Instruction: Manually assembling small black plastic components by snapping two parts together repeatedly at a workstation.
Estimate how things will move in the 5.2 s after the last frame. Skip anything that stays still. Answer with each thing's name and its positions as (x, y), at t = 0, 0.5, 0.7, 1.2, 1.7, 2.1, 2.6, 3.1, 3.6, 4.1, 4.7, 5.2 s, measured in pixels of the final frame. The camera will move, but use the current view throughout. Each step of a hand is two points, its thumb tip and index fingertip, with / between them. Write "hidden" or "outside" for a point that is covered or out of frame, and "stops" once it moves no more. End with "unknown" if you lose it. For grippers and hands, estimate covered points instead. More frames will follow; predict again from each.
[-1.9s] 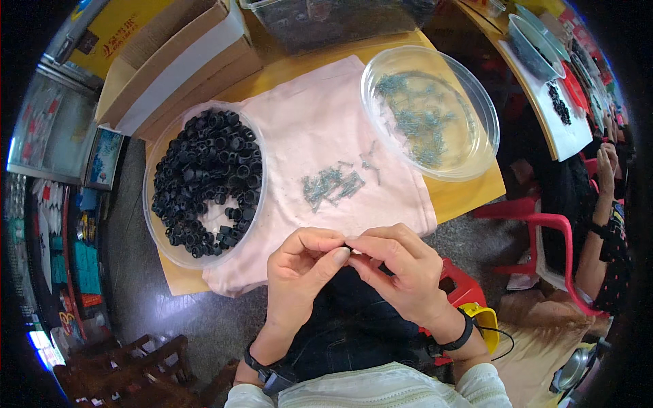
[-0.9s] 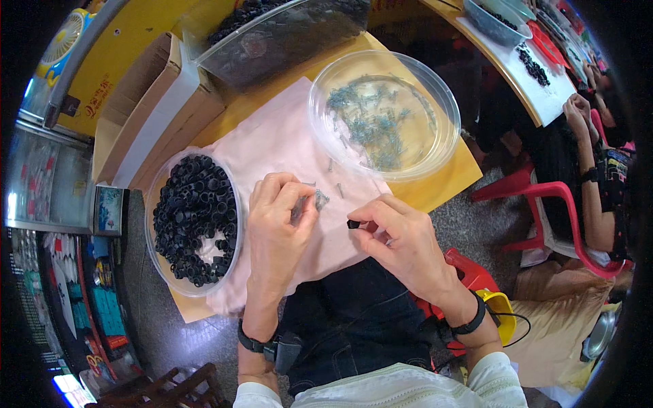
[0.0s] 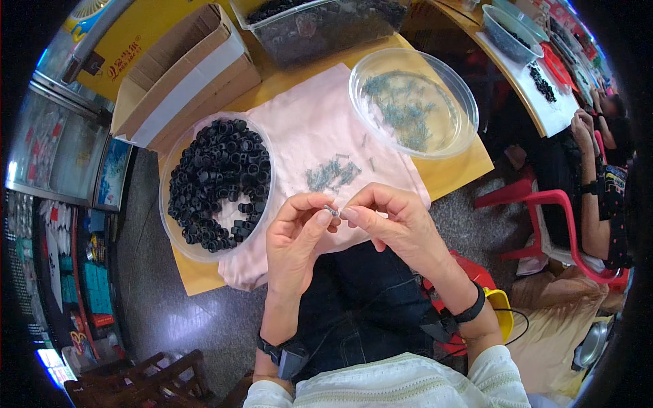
small black plastic cap: hidden hidden hidden hidden hidden hidden (372, 194) (372, 194) (372, 194) (372, 194) (373, 195) (362, 225)
small metal spring: (336, 213) (341, 217) (342, 216) (350, 207) (341, 208) (346, 211) (347, 215) (343, 219) (357, 208) (360, 236) (352, 229) (349, 231)
left hand: (326, 214)/(327, 203) (324, 211)/(330, 210) (327, 209)/(335, 208) (343, 215)/(339, 201) (335, 217)/(334, 206) (339, 221)/(336, 206) (338, 224)/(336, 210) (327, 211)/(335, 225) (330, 202)/(324, 204) (349, 243)/(350, 235) (343, 236)/(343, 231) (336, 241)/(334, 236)
right hand: (352, 212)/(348, 218) (356, 218)/(356, 217) (356, 214)/(356, 214) (364, 203)/(362, 212) (356, 212)/(353, 218) (360, 211)/(357, 215) (361, 214)/(359, 223) (358, 224)/(356, 221) (372, 215)/(368, 210) (373, 236)/(369, 229) (387, 201)/(383, 192) (375, 218)/(363, 221)

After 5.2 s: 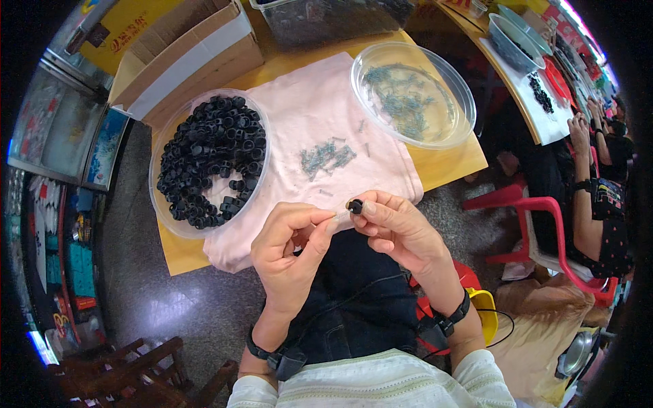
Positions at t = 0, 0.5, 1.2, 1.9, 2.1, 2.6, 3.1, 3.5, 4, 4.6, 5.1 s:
small black plastic cap: (355, 206) (345, 216) (340, 230) (355, 186) (355, 184) (359, 190) (335, 256) (339, 244) (336, 240) (360, 189) (336, 209)
black plastic cylindrical housing: hidden hidden hidden hidden hidden (229, 199) (326, 235) (335, 228) (326, 223) (324, 213) (309, 218)
small metal spring: (341, 213) (337, 222) (336, 232) (347, 212) (350, 206) (358, 193) (344, 219) (330, 244) (328, 244) (350, 195) (327, 215)
left hand: (328, 223)/(326, 217) (329, 233)/(327, 224) (329, 240)/(326, 233) (261, 222)/(258, 209) (208, 196)/(204, 190) (228, 207)/(221, 199) (310, 236)/(311, 224) (322, 239)/(324, 226) (326, 236)/(320, 217) (319, 224)/(315, 205) (302, 229)/(297, 209)
right hand: (368, 202)/(355, 206) (358, 214)/(346, 212) (353, 235)/(341, 220) (364, 198)/(363, 186) (365, 194)/(365, 180) (364, 202)/(365, 185) (343, 266)/(339, 247) (345, 256)/(345, 237) (346, 251)/(342, 231) (374, 195)/(370, 183) (340, 224)/(339, 208)

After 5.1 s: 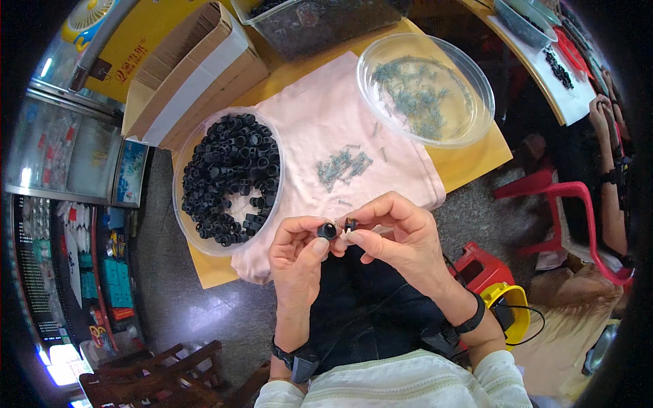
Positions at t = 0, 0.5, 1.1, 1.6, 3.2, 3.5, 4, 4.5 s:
small black plastic cap: (350, 224) (360, 215) (347, 243) (348, 244) (361, 238) (365, 234) (362, 229) outside
black plastic cylindrical housing: (326, 232) (332, 235) (324, 242) (329, 242) (353, 238) (359, 235) (358, 229) outside
small metal spring: (344, 228) (355, 220) (338, 244) (337, 244) hidden hidden hidden hidden
left hand: (320, 243)/(315, 223) (325, 247)/(319, 226) (316, 252)/(316, 233) (320, 253)/(317, 231) (350, 252)/(341, 236) (355, 248)/(349, 237) (352, 245)/(345, 230) (248, 212)/(245, 204)
right hand: (357, 236)/(356, 220) (374, 216)/(357, 211) (358, 254)/(354, 232) (357, 256)/(354, 234) (367, 254)/(365, 225) (371, 243)/(367, 222) (371, 235)/(367, 215) outside

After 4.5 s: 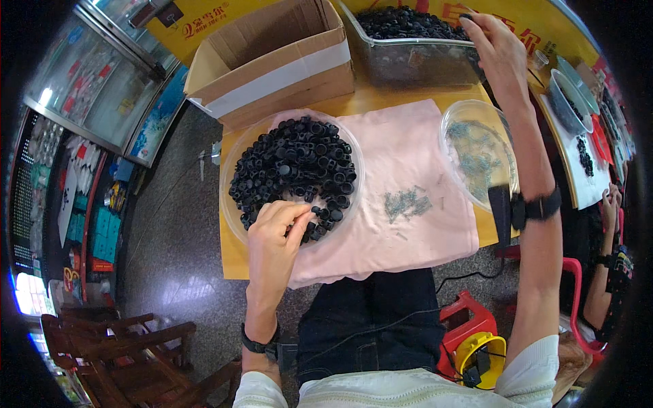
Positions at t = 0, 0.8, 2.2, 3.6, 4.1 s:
small black plastic cap: hidden (332, 227) (421, 265) (417, 262) (412, 259)
small metal spring: (401, 236) (401, 236) (401, 236) (415, 264) (408, 263)
left hand: (307, 217)/(306, 208) (322, 233)/(324, 222) (402, 261)/(404, 263) (405, 269)/(408, 264) (403, 270)/(404, 263)
right hand: (469, 26)/(472, 20) (403, 247)/(398, 231) (427, 271)/(421, 261) (425, 269)/(419, 253) (418, 264)/(411, 252)

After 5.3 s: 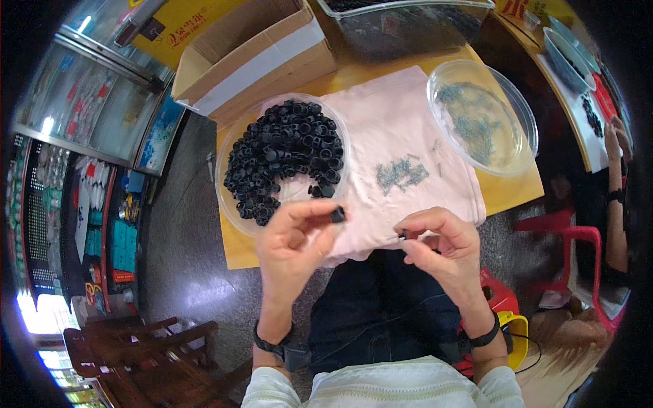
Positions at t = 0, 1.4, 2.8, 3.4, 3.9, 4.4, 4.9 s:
small black plastic cap: (403, 236) (402, 251) (408, 239) (411, 237) (413, 240) (403, 229) (395, 226)
black plastic cylindrical housing: (338, 214) (378, 247) (401, 242) (406, 238) (409, 241) (398, 230) (389, 227)
left hand: (333, 225)/(325, 204) (368, 255)/(369, 236) (394, 252)/(395, 234) (401, 250)/(397, 241) (403, 250)/(398, 240) (394, 240)/(387, 229) (384, 237)/(381, 225)
right hand: (406, 247)/(405, 227) (407, 264)/(413, 245) (415, 252)/(420, 233) (416, 250)/(424, 229) (415, 251)/(425, 235) (408, 244)/(415, 221) (409, 239)/(410, 218)

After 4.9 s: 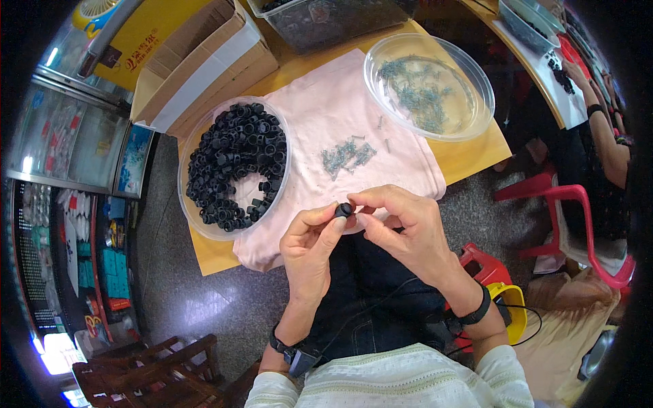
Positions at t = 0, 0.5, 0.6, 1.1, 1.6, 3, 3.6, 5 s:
black plastic cylindrical housing: (342, 211) (352, 220) (349, 218) (344, 219) (339, 214) hidden hidden hidden
small black plastic cap: hidden hidden hidden hidden hidden hidden (381, 184) (367, 215)
left hand: (339, 223)/(335, 211) (352, 232)/(345, 217) (350, 233)/(340, 218) (347, 232)/(323, 201) (328, 231)/(323, 206) (264, 194)/(259, 188) (332, 193)/(331, 182) (336, 224)/(331, 213)
right hand: (364, 220)/(361, 199) (364, 222)/(367, 210) (365, 221)/(365, 206) (358, 231)/(355, 201) (352, 221)/(341, 199) (310, 207)/(305, 193) (383, 194)/(382, 179) (379, 216)/(364, 207)

